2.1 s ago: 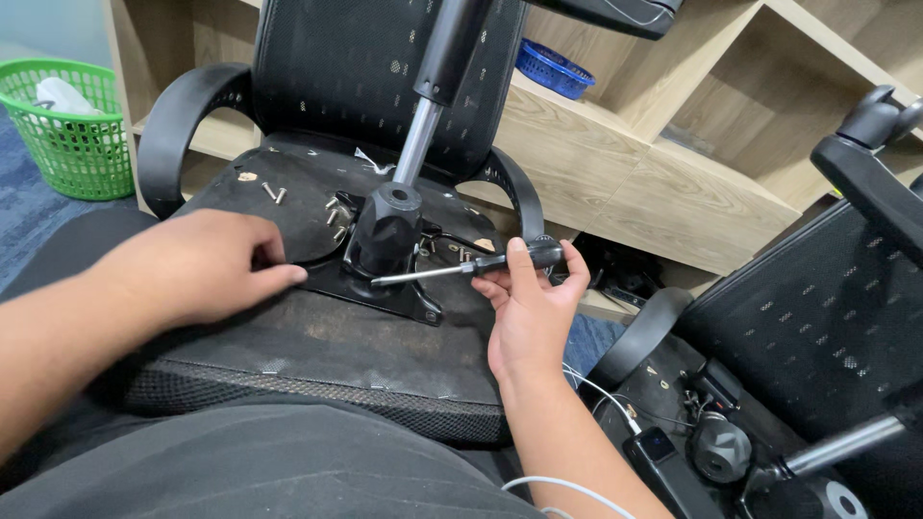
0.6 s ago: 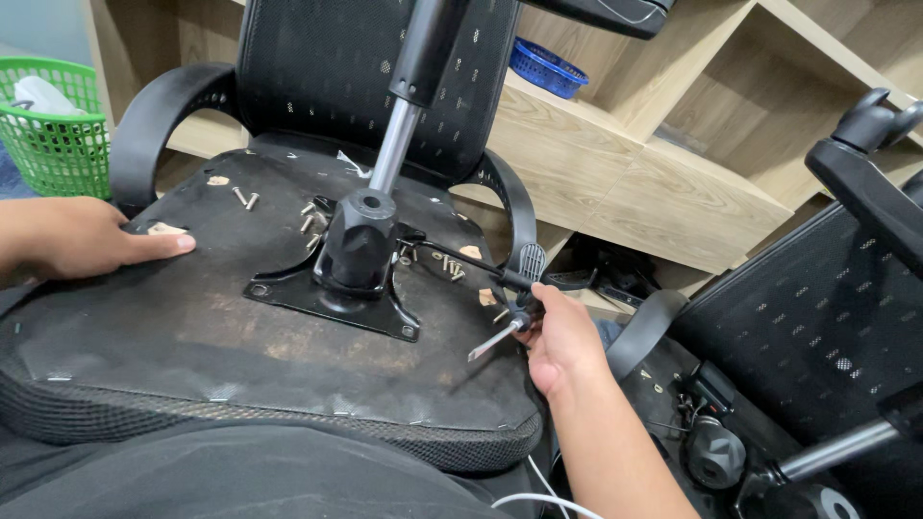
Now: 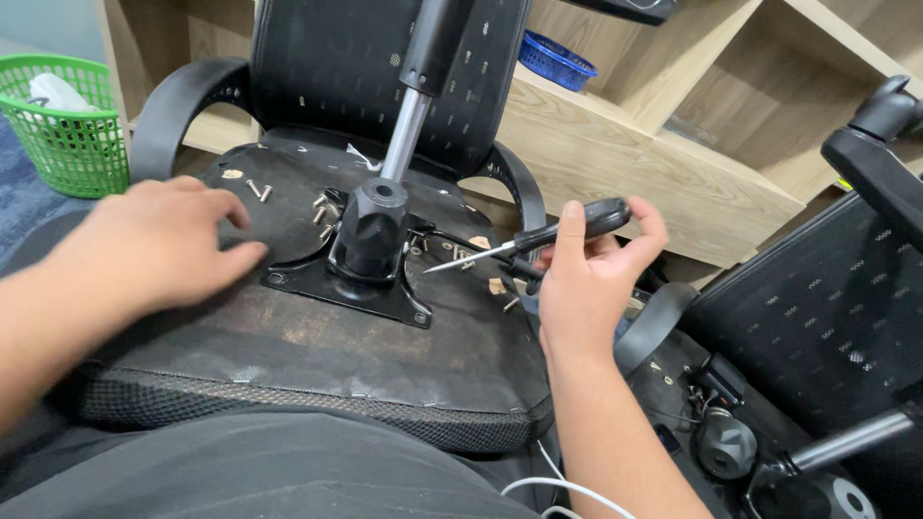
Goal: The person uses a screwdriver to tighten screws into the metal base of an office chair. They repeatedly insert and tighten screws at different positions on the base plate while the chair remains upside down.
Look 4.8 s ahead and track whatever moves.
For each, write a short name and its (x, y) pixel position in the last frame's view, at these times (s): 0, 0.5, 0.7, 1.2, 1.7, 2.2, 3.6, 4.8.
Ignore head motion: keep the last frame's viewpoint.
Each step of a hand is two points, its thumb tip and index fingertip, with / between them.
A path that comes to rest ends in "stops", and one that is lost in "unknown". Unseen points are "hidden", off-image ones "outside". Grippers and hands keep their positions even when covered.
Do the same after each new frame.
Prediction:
black-handled screwdriver: (528, 242) (539, 252) (517, 247) (419, 240) (403, 242) (390, 243) (507, 259) (491, 275)
left hand: (257, 254)/(233, 223) (335, 337)/(352, 297) (308, 342)/(342, 294) (192, 340)/(226, 277) (84, 302)/(120, 260) (130, 313)/(136, 247) (263, 219)/(272, 190) (277, 200)/(279, 174)
right hand: (571, 210)/(622, 201) (580, 215)/(626, 189) (571, 208)/(597, 184) (479, 195)/(501, 167) (466, 206)/(485, 177) (449, 208)/(473, 172) (571, 239)/(560, 247) (542, 253)/(531, 262)

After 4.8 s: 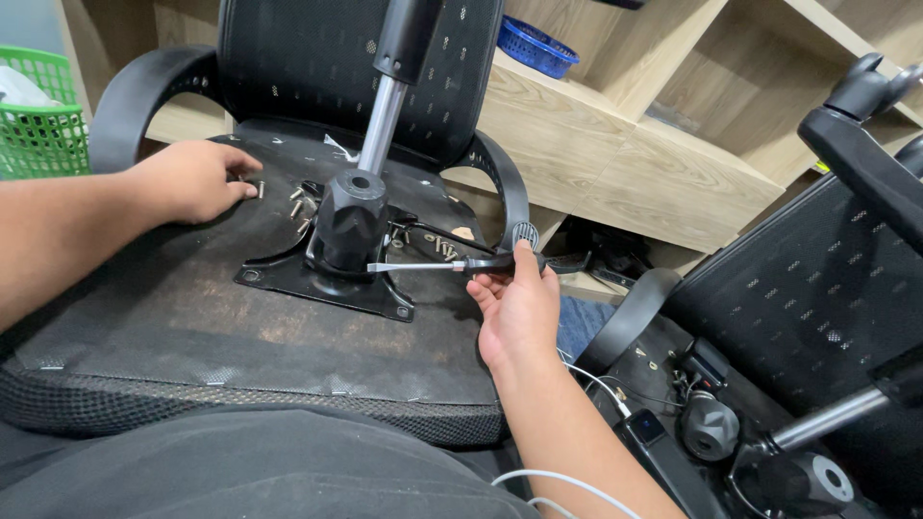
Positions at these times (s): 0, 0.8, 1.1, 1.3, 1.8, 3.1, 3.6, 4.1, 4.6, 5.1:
black-handled screwdriver: (473, 265) (470, 266) (452, 323) (440, 325) (451, 319) (454, 353) (455, 351) (453, 352) (461, 357) (454, 353)
silver screw: (242, 182) (233, 246) (245, 266) (248, 267) (249, 258) hidden hidden hidden hidden hidden
left hand: (253, 194)/(255, 167) (225, 231)/(245, 197) (239, 256)/(248, 227) (242, 254)/(250, 232) (240, 243)/(251, 232) (243, 261)/(236, 261) stops
right hand: (524, 242)/(513, 252) (521, 236)/(508, 247) (470, 247)/(456, 235) (451, 246)/(442, 237) (475, 245)/(470, 263) (376, 288)/(384, 267) (389, 288)/(379, 261) (388, 285)/(376, 257) (391, 288)/(393, 288) (388, 284)/(391, 284)

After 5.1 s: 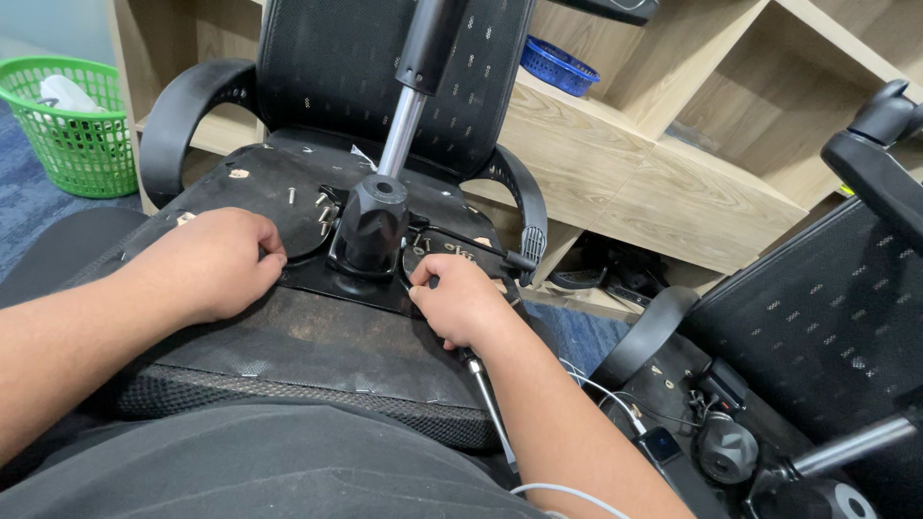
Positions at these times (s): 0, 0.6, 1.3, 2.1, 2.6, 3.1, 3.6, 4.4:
black-handled screwdriver: (473, 363) (474, 366) (476, 370) (483, 340) (481, 361) (470, 361) (469, 364) (475, 359)
left hand: (276, 260)/(271, 265) (274, 263)/(270, 266) (275, 266)/(269, 269) (236, 232)/(276, 222) (263, 248)/(266, 248) (273, 268)/(276, 264) (281, 267)/(278, 265) (297, 264)/(318, 239)
right hand: (412, 293)/(414, 293) (412, 295)/(414, 295) (414, 298)/(417, 301) (460, 260)/(462, 274) (416, 296)/(419, 298) (416, 292)/(429, 300) (418, 291)/(429, 299) (429, 280)/(437, 291)

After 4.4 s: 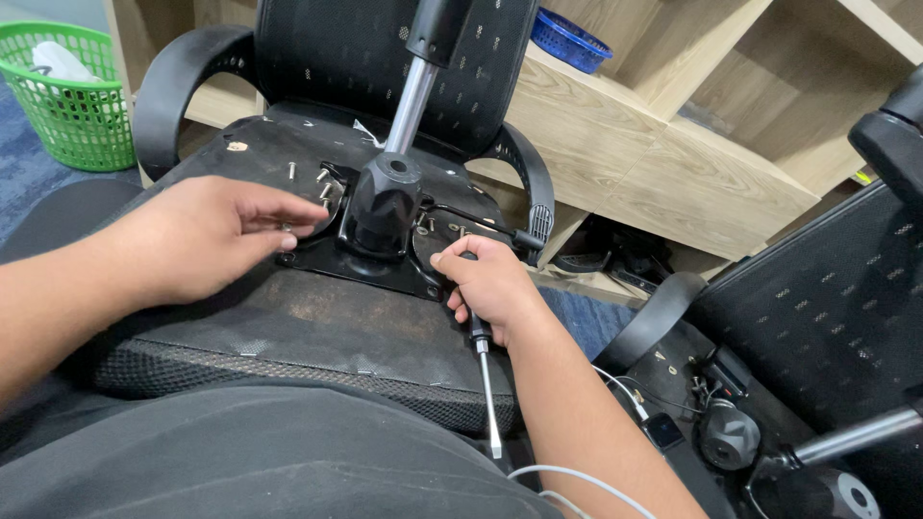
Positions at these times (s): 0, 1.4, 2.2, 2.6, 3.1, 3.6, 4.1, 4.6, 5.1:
black-handled screwdriver: (480, 339) (429, 180) (370, 164) (358, 153) (358, 155) (323, 130) (330, 126) (335, 131) (322, 129)
left hand: (298, 238)/(320, 213) (307, 256)/(315, 228) (305, 255)/(309, 228) (306, 255)/(314, 233) (306, 254)/(310, 237) (304, 256)/(313, 227) (300, 253)/(297, 212) (302, 250)/(302, 218) (296, 250)/(313, 223)
right hand: (434, 258)/(443, 269) (489, 127)/(544, 92) (393, 114)/(434, 59) (366, 96)/(405, 29) (371, 94)/(407, 29) (347, 76)/outside (348, 55)/outside (354, 51)/outside (333, 55)/outside

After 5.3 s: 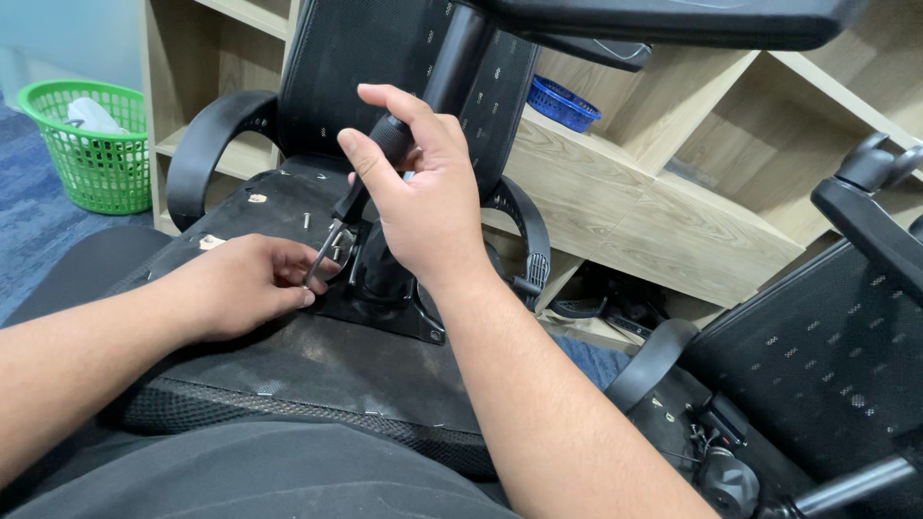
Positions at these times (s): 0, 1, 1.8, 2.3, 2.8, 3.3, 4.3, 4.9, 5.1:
black-handled screwdriver: (350, 205) (340, 221) (396, 213) (425, 245) (428, 283) (417, 295) stops
left hand: (313, 297)/(332, 271) (312, 298)/(326, 277) (319, 295)/(334, 272) (310, 292)/(343, 250) (310, 300)/(345, 256) (313, 297)/(337, 248) (302, 302)/(331, 261) (310, 297)/(347, 248) (300, 302)/(326, 265)
right hand: (348, 144)/(363, 89) (323, 163)/(346, 117) (428, 150)/(457, 120) (491, 197)/(499, 179) (489, 249)/(486, 247) (478, 253)/(475, 249) stops

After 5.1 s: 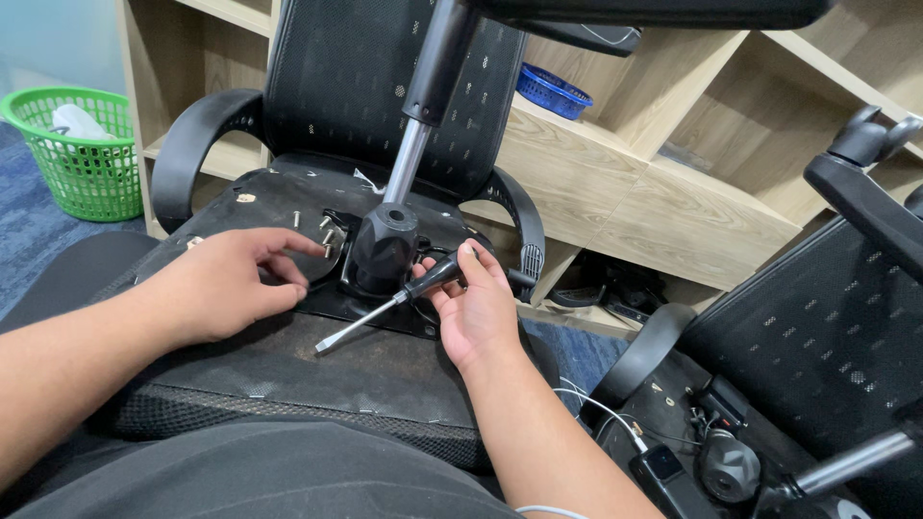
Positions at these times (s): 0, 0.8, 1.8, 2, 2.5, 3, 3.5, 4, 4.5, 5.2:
left hand: (291, 299)/(317, 260) (292, 297)/(314, 265) (299, 302)/(321, 268) (298, 298)/(333, 267) (312, 295)/(333, 256) (297, 299)/(311, 266) (295, 303)/(333, 266) (314, 302)/(352, 262) (318, 302)/(336, 265) (306, 306)/(346, 251)

